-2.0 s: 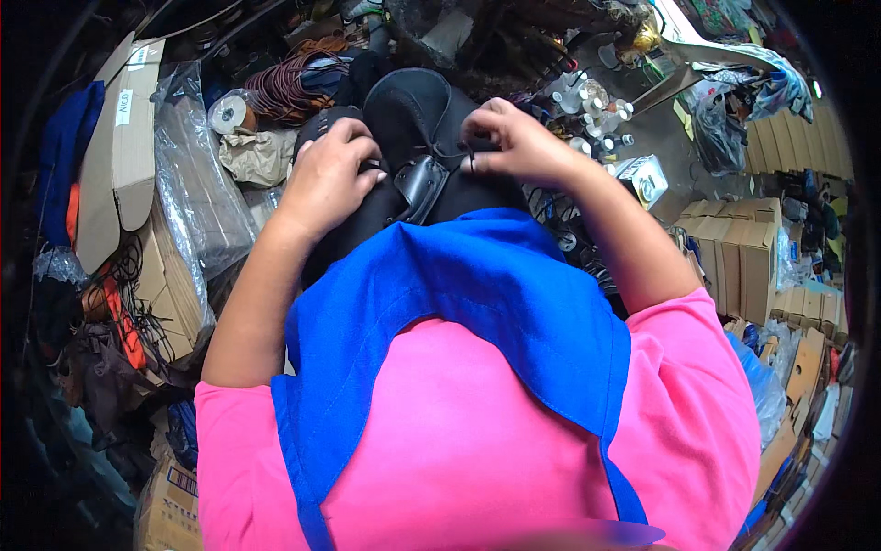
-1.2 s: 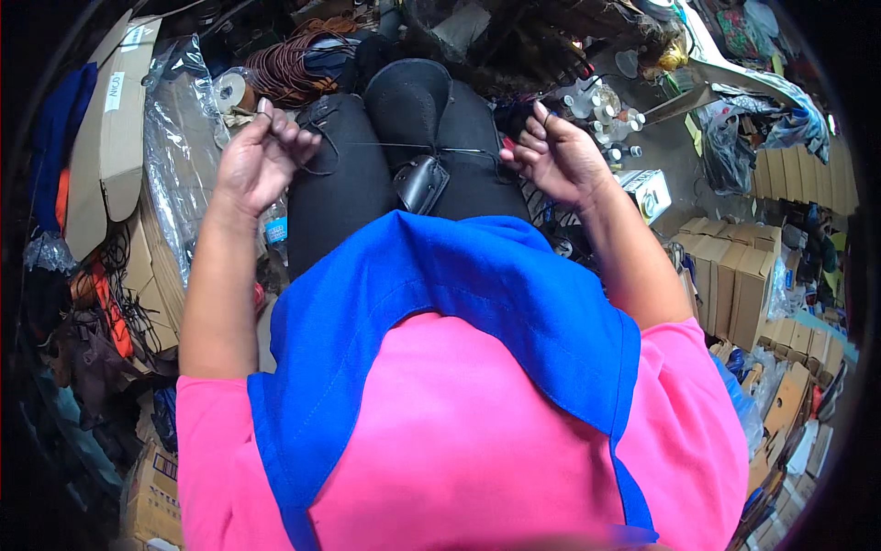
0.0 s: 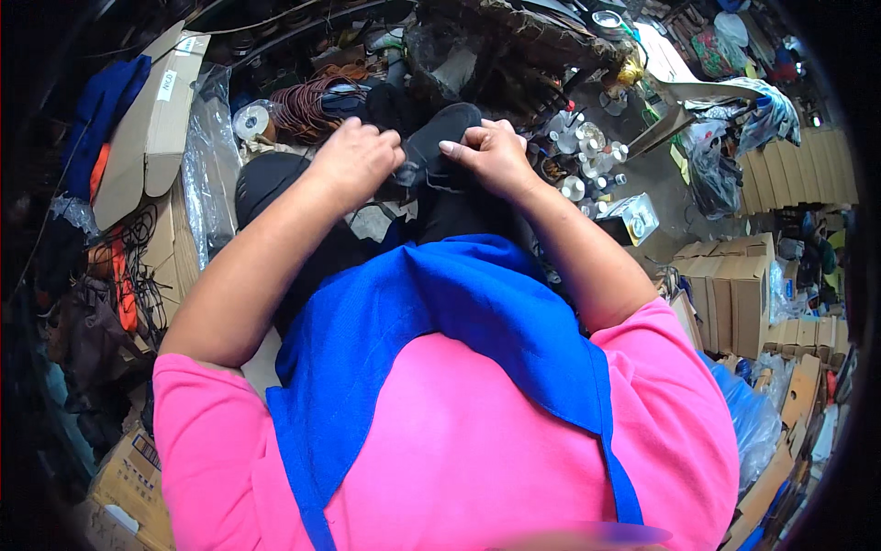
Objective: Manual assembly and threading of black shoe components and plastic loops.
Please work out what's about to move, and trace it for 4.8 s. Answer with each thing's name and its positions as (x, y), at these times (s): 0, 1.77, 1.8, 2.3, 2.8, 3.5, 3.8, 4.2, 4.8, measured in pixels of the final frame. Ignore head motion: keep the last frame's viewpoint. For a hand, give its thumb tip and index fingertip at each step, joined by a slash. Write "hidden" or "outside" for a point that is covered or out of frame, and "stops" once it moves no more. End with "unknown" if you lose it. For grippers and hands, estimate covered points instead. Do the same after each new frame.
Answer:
black leather shoe upper: (432, 149) (424, 173) (424, 172) (424, 171) (425, 171) (422, 172) (425, 169) (421, 162) (416, 163)
black thread with needles: (432, 175) (447, 173) (447, 174) (449, 166) (448, 168) (446, 169) (445, 167) (438, 164) (426, 163)
left hand: (381, 165)/(389, 161) (444, 151)/(440, 127) (445, 151)/(440, 127) (434, 149)/(441, 136) (431, 158)/(447, 139) (426, 163)/(446, 136) (429, 161)/(448, 134) (358, 176)/(359, 152) (350, 159)/(358, 133)
right hand: (442, 148)/(466, 154) (460, 183)/(470, 179) (463, 184)/(474, 180) (488, 174)/(462, 159) (476, 174)/(460, 162) (468, 168)/(453, 158) (464, 167)/(454, 158) (468, 173)/(454, 161) (472, 188)/(449, 168)

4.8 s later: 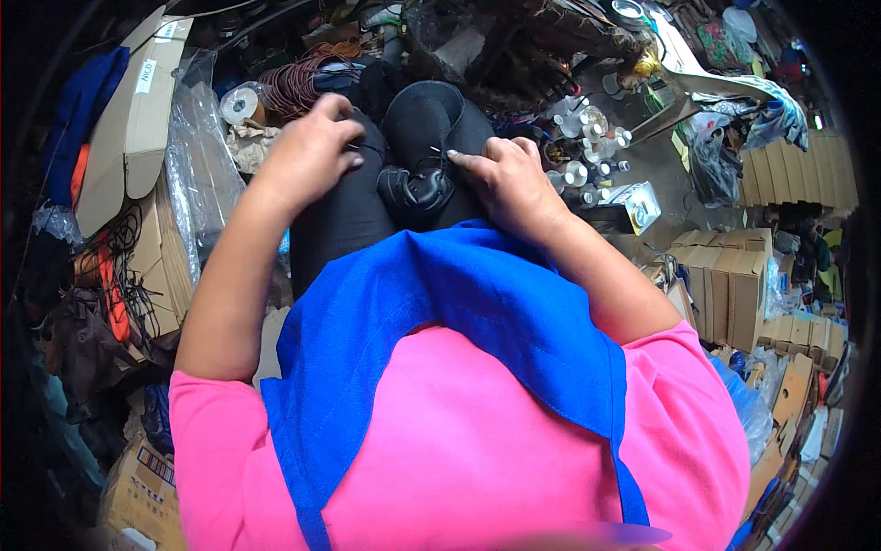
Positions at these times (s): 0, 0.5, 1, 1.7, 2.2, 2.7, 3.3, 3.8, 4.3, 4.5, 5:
black thread with needles: (432, 153) (418, 151) (436, 149) (442, 155) (443, 156) (443, 153) (446, 151) (454, 151) (441, 146) (434, 153) (439, 160)
left hand: (348, 147)/(357, 119) (263, 106)/(260, 104) (395, 158)/(408, 148) (402, 161)/(418, 151) (413, 159)/(427, 151) (417, 167)/(422, 153) (406, 159)/(403, 153) (421, 157)/(422, 149) (412, 158)/(412, 151) (338, 163)/(354, 154) (403, 182)/(395, 178)

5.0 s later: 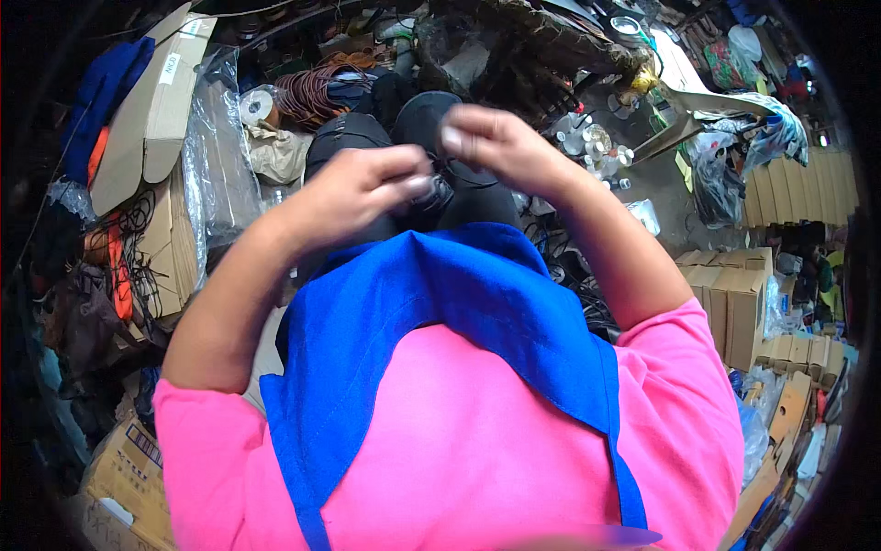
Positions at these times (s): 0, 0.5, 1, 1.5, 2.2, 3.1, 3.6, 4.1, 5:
black thread with needles: (440, 164) (427, 160) (463, 151) (459, 163) (451, 163) (449, 161) (442, 159) (445, 162) (474, 171)
left hand: (405, 182)/(398, 178) (111, 131)/(104, 119) (442, 148)/(456, 108) (441, 157)/(445, 141) (429, 170)/(453, 158) (391, 177)/(395, 151) (305, 63)/(316, 96) (299, 87)/(292, 118) (461, 150)/(455, 110)
right hand: (460, 143)/(454, 146) (684, 226)/(686, 210) (484, 150)/(478, 138) (471, 165)/(469, 154) (477, 174)/(467, 168) (472, 154)/(477, 151) (543, 109)/(526, 128) (561, 143)/(558, 175) (501, 181)/(514, 183)

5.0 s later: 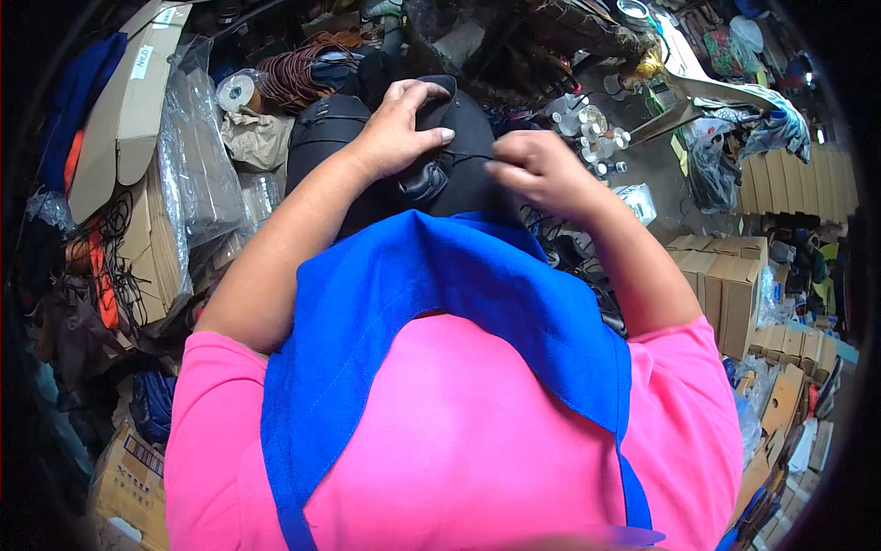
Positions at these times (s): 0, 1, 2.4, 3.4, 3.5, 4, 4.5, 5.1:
black thread with needles: (464, 157) (455, 142) (429, 141) (435, 143) (435, 143) (439, 144) (438, 142) (443, 138)
left hand: (449, 134)/(442, 91) (436, 127)/(438, 106) (364, 123)/(390, 106) (394, 149)/(410, 141) (394, 149)/(409, 141) (409, 143)/(421, 132) (421, 151)/(416, 142) (406, 145)/(404, 136)
right hand: (493, 168)/(507, 169) (481, 151)/(464, 136) (472, 165)/(449, 145) (469, 141)/(450, 137) (469, 141)/(449, 137) (469, 149)/(447, 137) (452, 145)/(449, 136) (468, 150)/(475, 139)

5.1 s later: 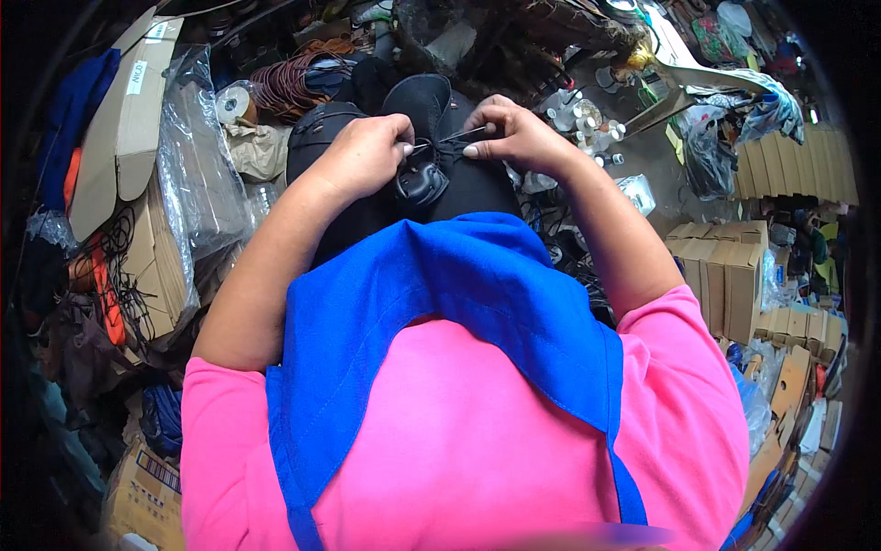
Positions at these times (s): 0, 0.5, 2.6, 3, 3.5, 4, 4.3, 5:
left hand: (407, 150)/(404, 140) (415, 147)/(415, 140) (433, 142)/(430, 121) (437, 142)/(435, 129) (440, 141)/(441, 134) (433, 144)/(444, 136) (430, 150)/(447, 140) (420, 151)/(421, 123)
right hand: (468, 151)/(474, 140) (496, 103)/(497, 91) (472, 129)/(464, 121) (463, 144)/(459, 135) (470, 138)/(464, 131) (466, 153)/(458, 143) (473, 162)/(458, 152) (458, 149)/(456, 135)

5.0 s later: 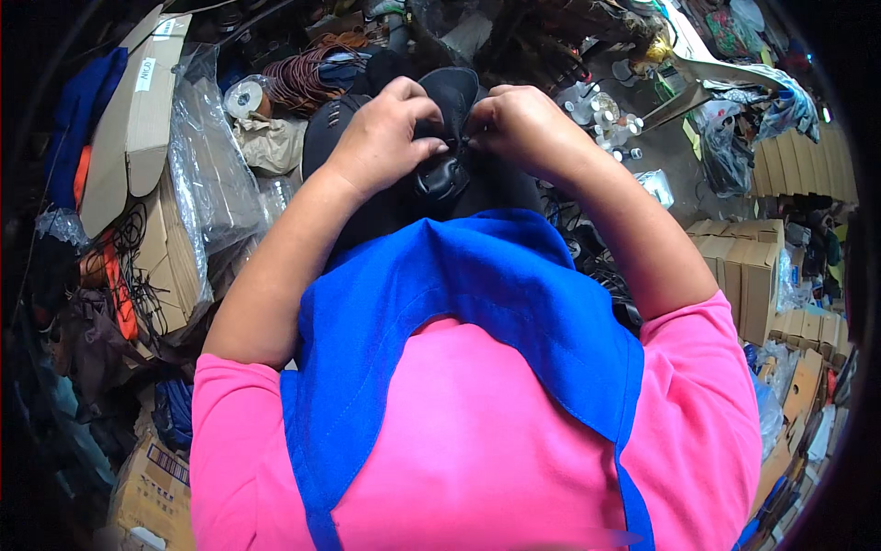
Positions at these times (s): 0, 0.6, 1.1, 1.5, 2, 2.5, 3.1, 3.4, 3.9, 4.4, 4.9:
black thread with needles: (458, 143) (442, 135) (451, 137) (465, 142) (465, 142) (484, 147) (494, 144) (489, 145) (483, 142) (479, 142) (476, 140)
left hand: (436, 144)/(436, 115) (324, 123)/(322, 107) (311, 81)/(315, 116) (251, 154)/(240, 123) (448, 192)/(443, 160) (462, 123)/(468, 93) (463, 121)/(471, 99) (458, 124)/(470, 112) (454, 126)/(472, 114) (452, 131)/(474, 114) (452, 138)/(480, 112)
right hand: (475, 141)/(473, 127) (490, 135)/(499, 127) (556, 91)/(563, 134) (563, 135)/(559, 93) (474, 111)/(504, 102) (474, 152)/(489, 140) (521, 155)/(504, 139) (520, 150)/(496, 135) (515, 144)/(495, 132) (512, 144)/(495, 132) (507, 142)/(487, 131)

